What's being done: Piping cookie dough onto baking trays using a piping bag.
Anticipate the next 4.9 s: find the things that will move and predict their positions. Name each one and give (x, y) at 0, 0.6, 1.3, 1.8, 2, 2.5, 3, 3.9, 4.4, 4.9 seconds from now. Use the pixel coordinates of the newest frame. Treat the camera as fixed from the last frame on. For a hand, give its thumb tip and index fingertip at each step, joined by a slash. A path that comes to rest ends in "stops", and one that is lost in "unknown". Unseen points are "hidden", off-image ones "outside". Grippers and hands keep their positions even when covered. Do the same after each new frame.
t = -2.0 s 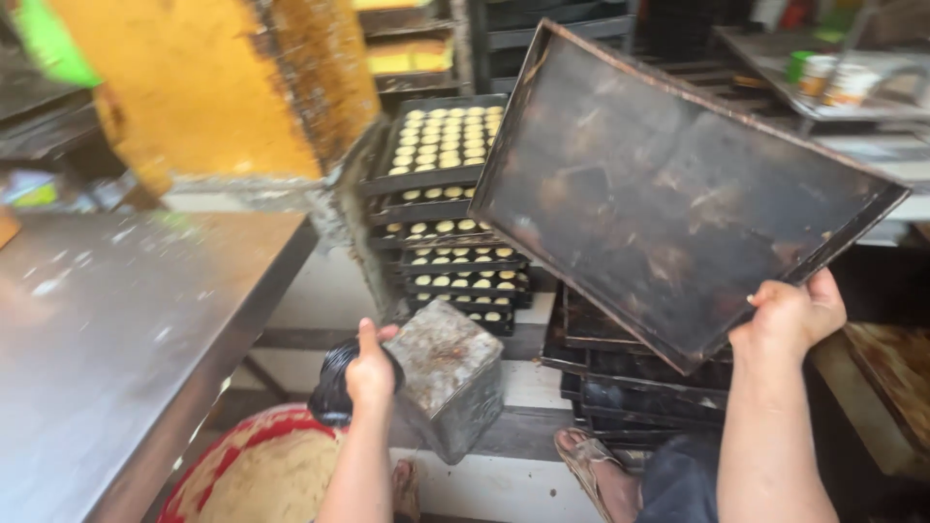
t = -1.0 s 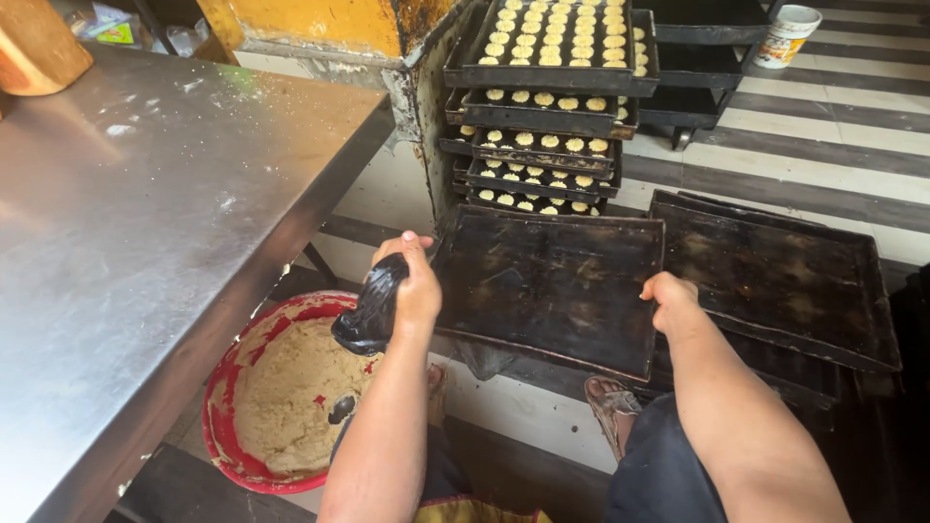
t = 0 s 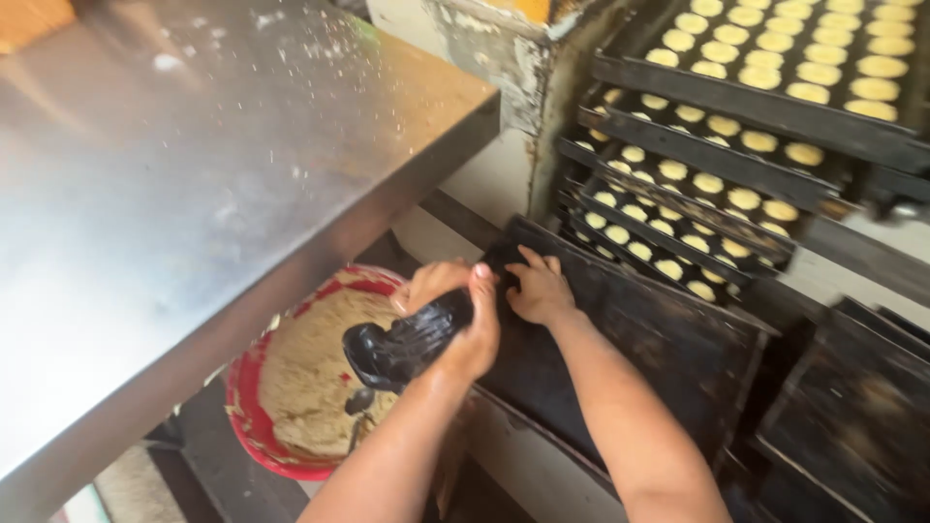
empty dark metal baking tray: (618, 356) (577, 364) stops
black plastic piping bag: (411, 340) (415, 332) (416, 340) (443, 335) (467, 358) (475, 382) (457, 358) (443, 361) (448, 366) (449, 367)
left hand: (486, 270)/(482, 279) (488, 266)/(484, 277) (487, 273)/(487, 285) (510, 293)/(510, 297) (536, 312)/(539, 323) (563, 345)/(559, 356) (533, 321)/(536, 333) (531, 319)/(533, 334) (536, 324)/(537, 339) (538, 325)/(538, 341)
right hand: (511, 293)/(505, 266) (513, 265)/(508, 238) (567, 238)/(573, 236) (598, 237)/(598, 226) (645, 278)/(653, 243) (742, 409)/(727, 397) (715, 464)/(708, 457) (715, 461)/(706, 452) (708, 475)/(703, 457) (713, 469)/(702, 458)

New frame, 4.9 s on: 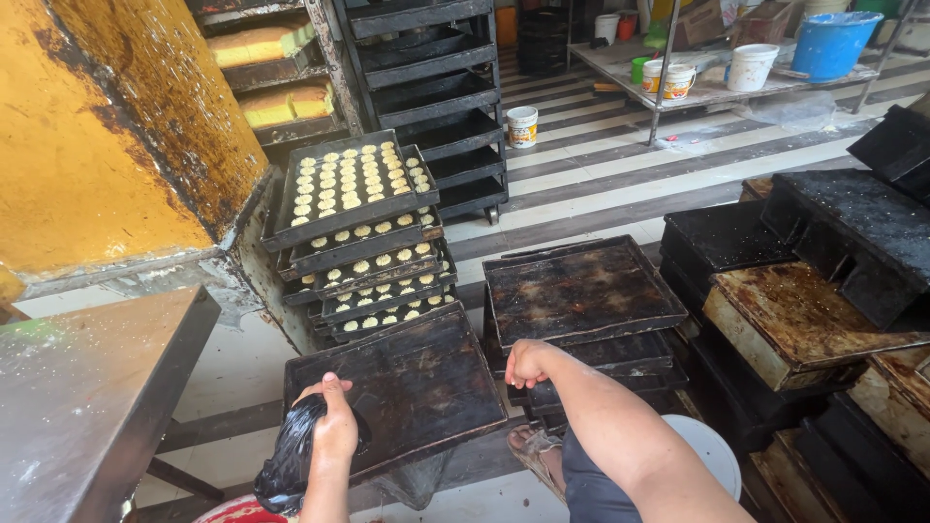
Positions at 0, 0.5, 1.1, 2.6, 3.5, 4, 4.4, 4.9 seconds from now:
right hand: (517, 383)/(509, 383) (514, 371)/(509, 377) (517, 373)/(508, 369) (520, 375)/(515, 377) (516, 367)/(518, 371) (517, 372)/(518, 370) (516, 363)/(510, 363) (506, 365)/(514, 369)

